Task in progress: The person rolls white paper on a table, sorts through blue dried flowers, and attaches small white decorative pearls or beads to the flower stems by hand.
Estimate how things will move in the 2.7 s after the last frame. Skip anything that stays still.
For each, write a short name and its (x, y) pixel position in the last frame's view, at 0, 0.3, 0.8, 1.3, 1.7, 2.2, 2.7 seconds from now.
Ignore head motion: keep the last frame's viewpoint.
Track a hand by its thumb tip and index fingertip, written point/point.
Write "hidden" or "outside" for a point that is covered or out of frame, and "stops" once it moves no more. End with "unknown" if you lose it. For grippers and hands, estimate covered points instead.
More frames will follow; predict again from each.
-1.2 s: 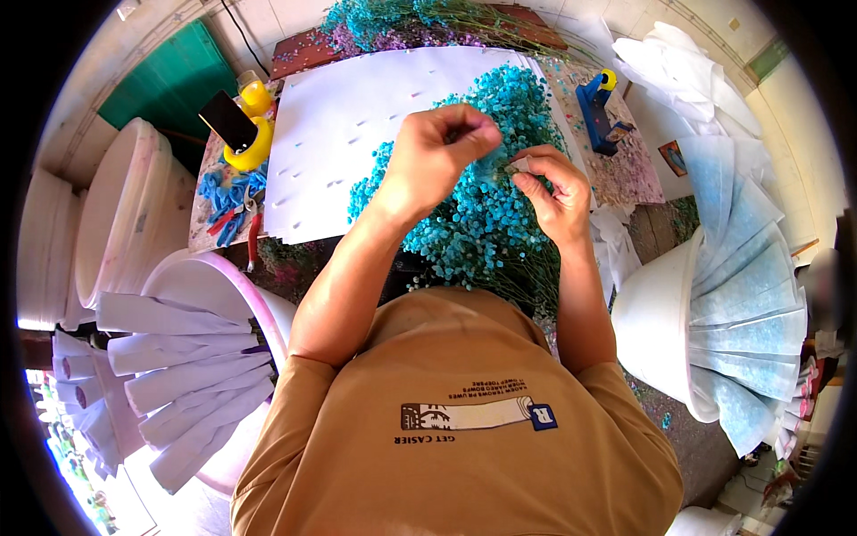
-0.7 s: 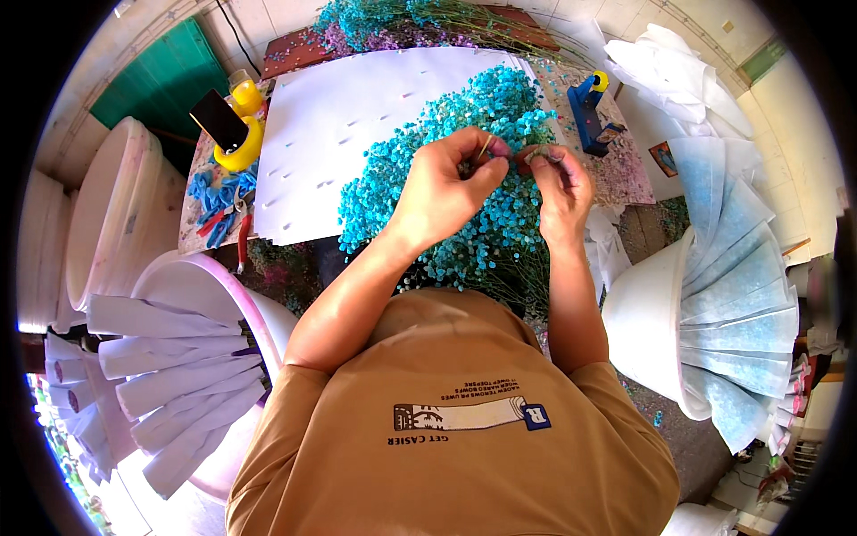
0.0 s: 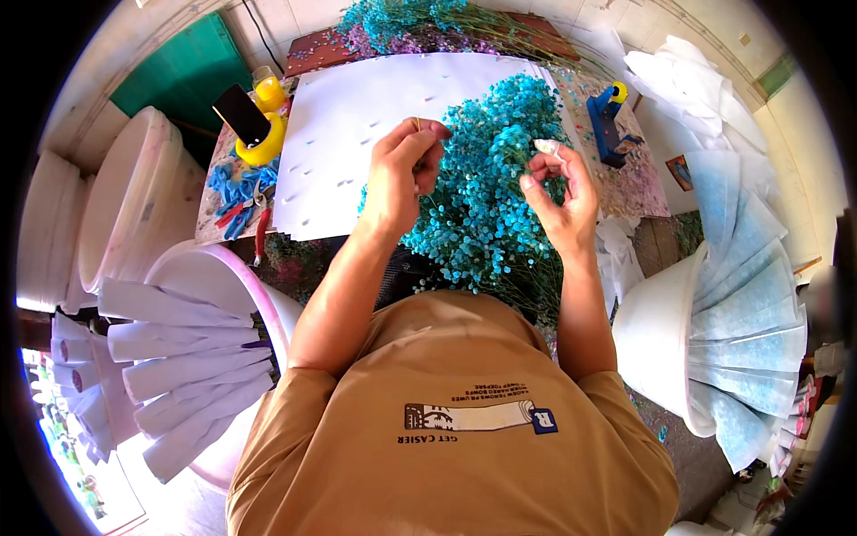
thin dried flower stem: (418, 125) hidden hidden hidden (481, 121) (516, 133) (513, 137)
left hand: (437, 131)/(451, 137) (459, 125)/(457, 127) (478, 127)/(468, 122) (479, 139)/(476, 134) (491, 137)/(495, 128) (523, 149)/(516, 133) (522, 149)/(513, 134)
right hand: (524, 181)/(542, 147) (516, 178)/(537, 142) (520, 173)/(530, 155) (502, 152)/(512, 130) (534, 140)/(538, 127) (523, 149)/(533, 134) (521, 150)/(530, 135)

